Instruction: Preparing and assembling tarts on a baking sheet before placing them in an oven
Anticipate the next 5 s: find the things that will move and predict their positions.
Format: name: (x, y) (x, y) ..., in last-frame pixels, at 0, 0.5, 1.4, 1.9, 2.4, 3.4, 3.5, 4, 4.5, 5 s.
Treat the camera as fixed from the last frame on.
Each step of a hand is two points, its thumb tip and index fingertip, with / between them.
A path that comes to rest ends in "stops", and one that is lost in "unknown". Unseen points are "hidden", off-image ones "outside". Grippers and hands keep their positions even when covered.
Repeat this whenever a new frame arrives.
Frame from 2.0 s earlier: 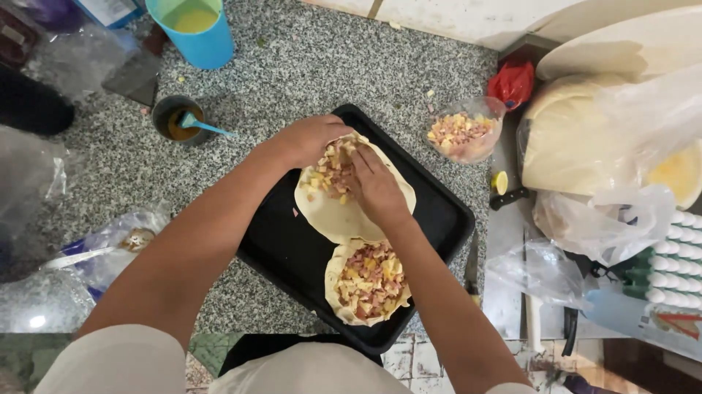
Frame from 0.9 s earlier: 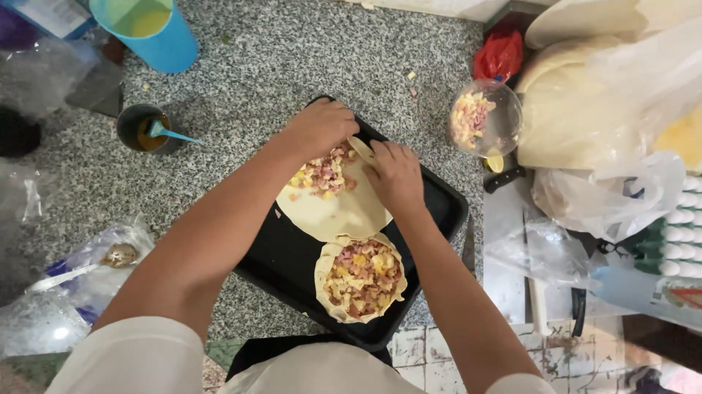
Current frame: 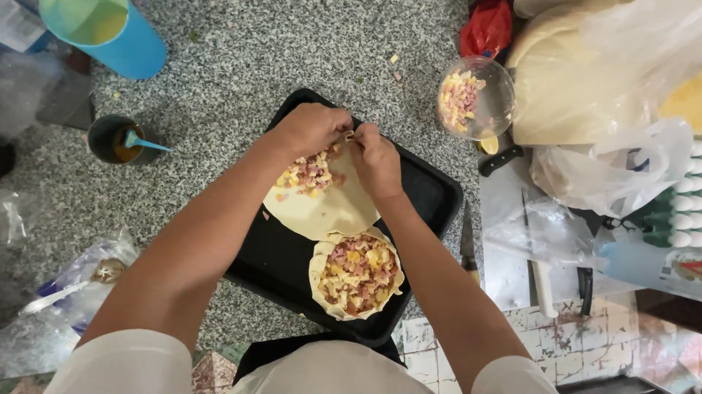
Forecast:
black baking tray: (339, 216) (339, 216) (339, 216) (339, 216) (333, 214) (299, 207) stops
large dough round with ham and cheese: (326, 185) (324, 186) (324, 183) (321, 180) (310, 188) (254, 205) stops
small crimped ham and cheese tart: (355, 273) (355, 273) (355, 273) (355, 273) (363, 268) (356, 207) stops
left hand: (338, 136)/(344, 130) (343, 138)/(351, 135) (345, 135)/(354, 132) (269, 221)/(269, 218) (223, 252)/(213, 251) (180, 229)/(162, 215) (184, 213)/(161, 196) (193, 206)/(196, 190) (171, 178)/(175, 181) (185, 186)/(178, 197)
right hand: (351, 145)/(360, 139) (343, 148)/(354, 124) (367, 152)/(373, 137) (421, 230)/(424, 218) (426, 256)/(431, 241) (234, 214)/(215, 202) (237, 208)/(214, 191) (218, 240)/(201, 219) (238, 228)/(214, 214) (382, 117)/(381, 101)

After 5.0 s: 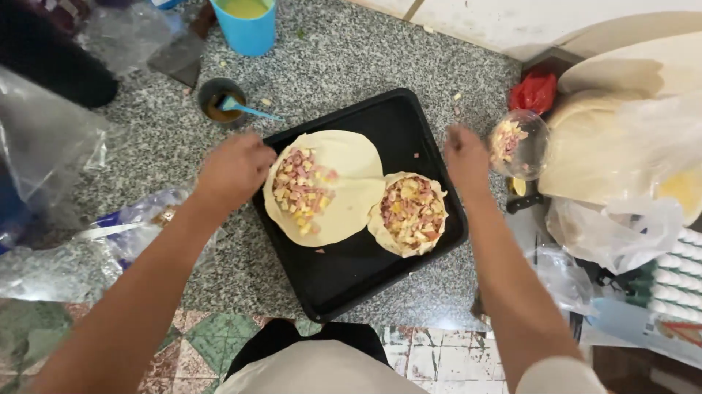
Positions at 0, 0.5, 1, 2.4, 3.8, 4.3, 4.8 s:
left hand: (271, 159)/(260, 167) (270, 192)/(275, 186) (300, 208)/(307, 196) (261, 202)/(260, 183) (313, 148)/(310, 143) (323, 153)/(319, 151) (327, 150)/(324, 140)
right hand: (449, 142)/(450, 129) (452, 116)/(451, 111) (339, 168)/(326, 158) (307, 228)/(295, 206) (327, 155)/(327, 150) (331, 153)/(334, 134) (350, 149)/(349, 134)

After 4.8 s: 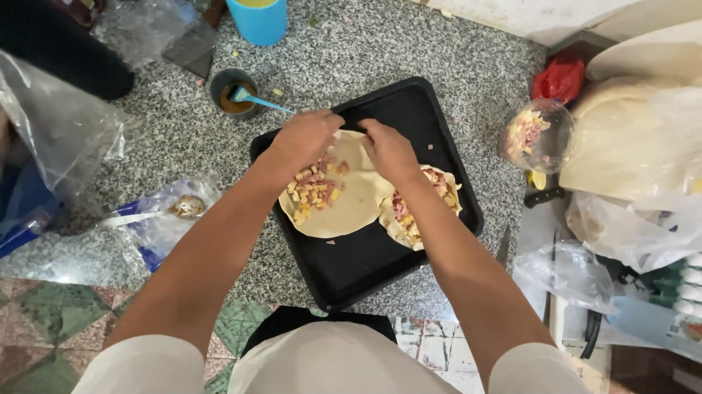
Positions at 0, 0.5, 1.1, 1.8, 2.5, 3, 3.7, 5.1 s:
clear plastic bowl of filling: (537, 136) (537, 136) (537, 136) (537, 136) (537, 136) (536, 135) (363, 195) (520, 140)
left hand: (337, 140)/(334, 131) (344, 139)/(343, 130) (349, 138)/(353, 127) (348, 136)/(356, 122) (356, 137)/(351, 141) (352, 138)/(350, 131) (353, 142)/(352, 138) (350, 147)/(356, 144)
right hand: (360, 139)/(359, 124) (362, 140)/(364, 130) (369, 139)/(366, 126) (360, 147)/(358, 141) (429, 147)/(437, 133) (536, 165)/(543, 165) (357, 205)/(381, 196) (504, 185)/(519, 162)

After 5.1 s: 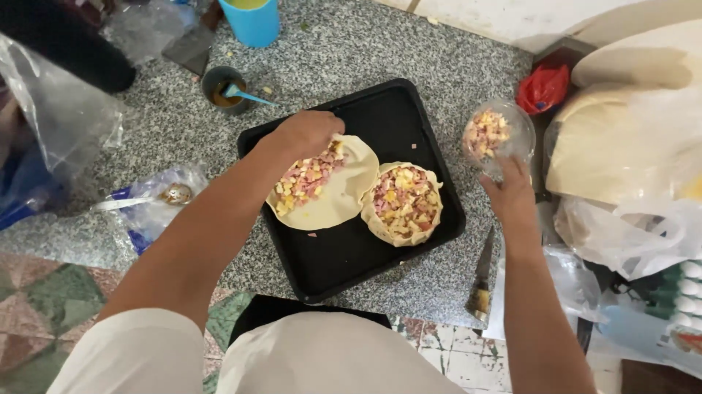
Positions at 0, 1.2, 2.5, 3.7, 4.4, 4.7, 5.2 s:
left hand: (331, 138)/(337, 136) (342, 133)/(360, 130) (351, 139)/(340, 136) (364, 141)/(358, 144) (362, 142)/(367, 142) (360, 150)/(358, 148) (356, 152)/(359, 152)
right hand: (482, 180)/(497, 158) (361, 155)/(363, 150) (354, 159)/(363, 154) (354, 171)/(369, 165) (354, 168)/(364, 164) (351, 166)/(357, 166) (345, 165)/(374, 148)

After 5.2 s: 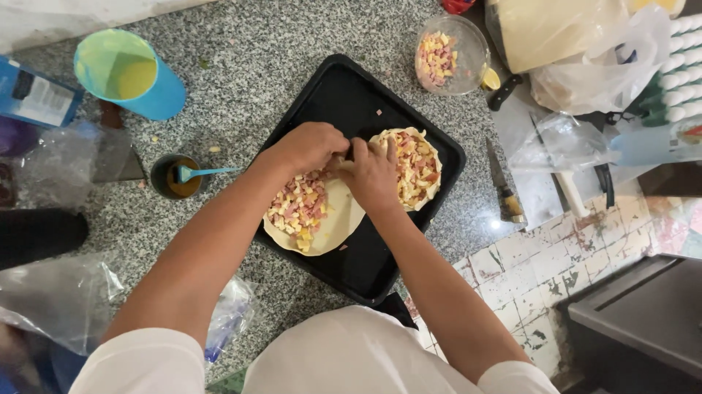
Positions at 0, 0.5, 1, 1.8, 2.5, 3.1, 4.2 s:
left hand: (338, 157)/(340, 155) (342, 167)/(353, 155) (343, 164)/(347, 157) (342, 159)/(345, 162) (351, 173)/(346, 172) (357, 175)/(355, 172) (326, 157)/(332, 136)
right hand: (337, 176)/(354, 145) (363, 186)/(366, 183) (368, 191)/(373, 184) (354, 188)/(366, 180) (349, 186)/(368, 177) (359, 214)/(367, 211) (451, 92)/(463, 89)

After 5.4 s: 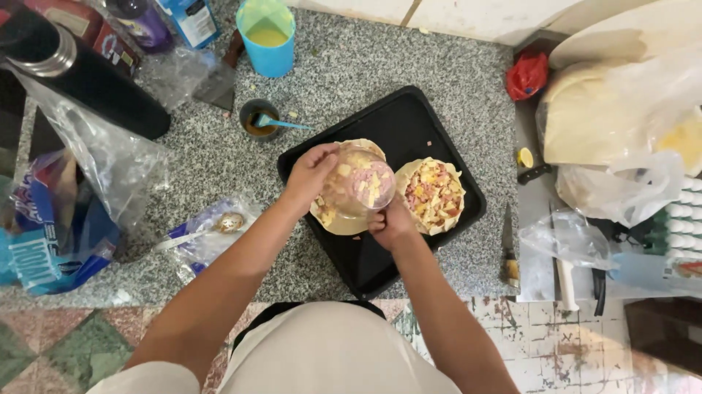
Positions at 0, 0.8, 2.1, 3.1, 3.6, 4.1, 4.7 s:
clear plastic bowl of filling: (361, 183) (369, 183) (527, 137) (522, 133) (447, 123) (477, 180) (482, 179)
left hand: (338, 159)/(341, 148) (376, 179)/(390, 152) (368, 238)/(382, 202) (380, 200)/(385, 192) (449, 148)/(464, 129) (481, 195)/(488, 184) (468, 206)/(474, 192)
right hand: (388, 185)/(376, 197) (386, 189)/(376, 197) (466, 196)/(465, 187) (535, 151)/(542, 156) (476, 140)/(482, 120) (506, 179)/(505, 155) (509, 188)/(507, 152)

